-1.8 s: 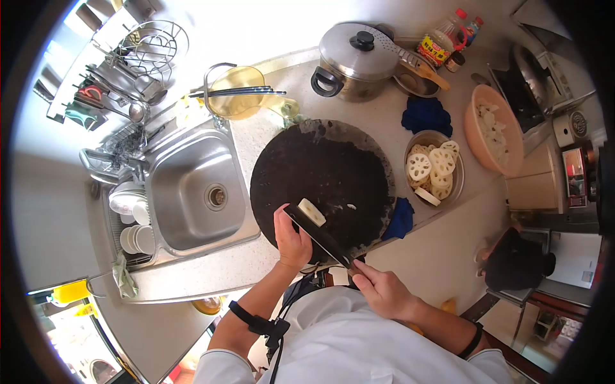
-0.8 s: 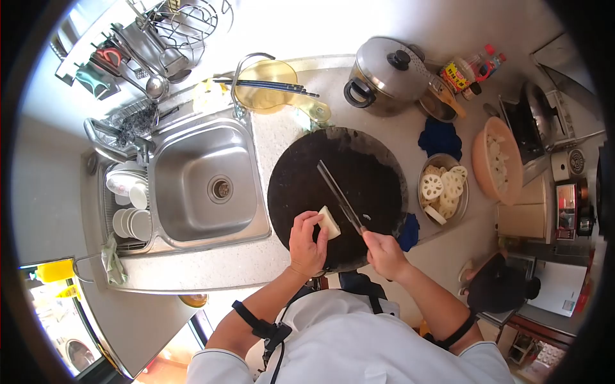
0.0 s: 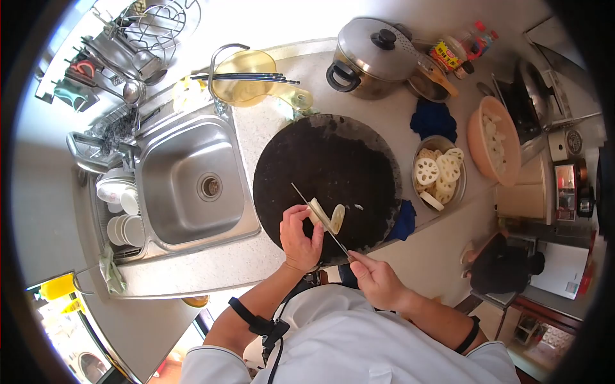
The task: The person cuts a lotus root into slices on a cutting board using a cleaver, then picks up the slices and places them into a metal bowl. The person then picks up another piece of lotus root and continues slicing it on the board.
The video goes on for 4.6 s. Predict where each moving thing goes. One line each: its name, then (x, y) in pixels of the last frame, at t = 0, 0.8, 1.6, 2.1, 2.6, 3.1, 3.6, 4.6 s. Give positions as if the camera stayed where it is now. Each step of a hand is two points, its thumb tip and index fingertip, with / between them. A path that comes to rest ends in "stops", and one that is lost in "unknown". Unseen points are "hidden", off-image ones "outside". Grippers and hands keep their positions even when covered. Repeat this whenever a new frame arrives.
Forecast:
steel cleaver with black handle: (326, 225) (314, 213) (420, 205) (387, 240) (375, 210) (443, 216) (478, 212) (373, 227)
peeled lotus root chunk: (319, 214) (315, 214) (307, 211) (308, 210) (308, 210) (308, 210) (308, 210) (341, 211)
lotus root slice: (337, 218) (337, 218) (337, 218) (364, 237) (353, 200) (443, 201) hidden hidden
lotus root slice: hidden hidden (339, 185) (339, 185) (343, 176) (443, 182) hidden hidden
left hand: (319, 224)/(308, 212) (315, 221)/(307, 210) (297, 208)/(294, 197) (370, 254)/(366, 212) (370, 206)/(352, 173) (449, 208)/(453, 179) (456, 183)/(458, 165) (333, 227)/(334, 198)
right hand: (351, 266)/(349, 258) (333, 258)/(327, 252) (435, 237)/(415, 261) (407, 263)/(382, 275) (393, 236)/(361, 250) (450, 247)/(421, 255) (485, 240)/(461, 243) (396, 258)/(388, 277)

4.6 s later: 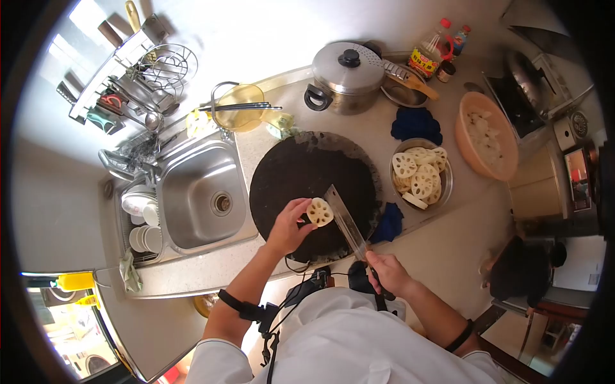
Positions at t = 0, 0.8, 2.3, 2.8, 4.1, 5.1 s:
steel cleaver with black handle: (347, 224) (374, 229) (359, 223) (337, 192) (340, 196) (356, 215)
peeled lotus root chunk: (320, 212) (349, 213) stops
left hand: (313, 226)/(311, 200) (346, 219)/(348, 211) (348, 223)/(340, 208) stops
right hand: (371, 252)/(366, 272) (394, 262)/(390, 277) (384, 256)/(376, 256) (362, 223)/(356, 234) (362, 226)/(360, 245) (381, 252)/(372, 258)

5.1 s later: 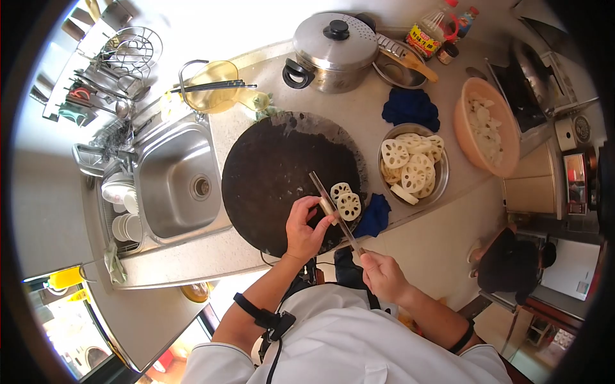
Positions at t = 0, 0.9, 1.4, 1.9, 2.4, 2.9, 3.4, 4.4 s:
steel cleaver with black handle: (335, 212) (331, 209) (338, 217) (324, 200) (333, 211) (329, 202) (320, 188) (320, 195)
right hand: (361, 256)/(351, 260) (359, 252)/(350, 257) (366, 253)/(365, 271) (355, 244)/(350, 254) (360, 250)/(356, 263) (356, 242)/(357, 258) (350, 230)/(348, 250) (344, 231)/(343, 240)

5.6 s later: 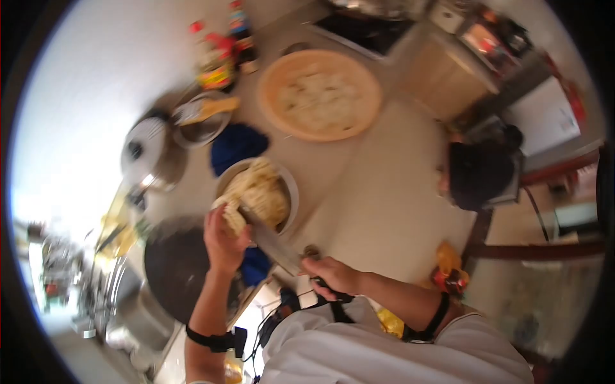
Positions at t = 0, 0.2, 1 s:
steel cleaver with black handle: (272, 244) (323, 242) (201, 292)
small stack of lotus root slices: (231, 213) (239, 198) (237, 206)
left hand: (245, 228)/(224, 208) (255, 210)/(235, 182) (151, 329)/(140, 325)
right hand: (300, 261)/(305, 283) (323, 251)/(324, 261) (239, 300)/(225, 282)

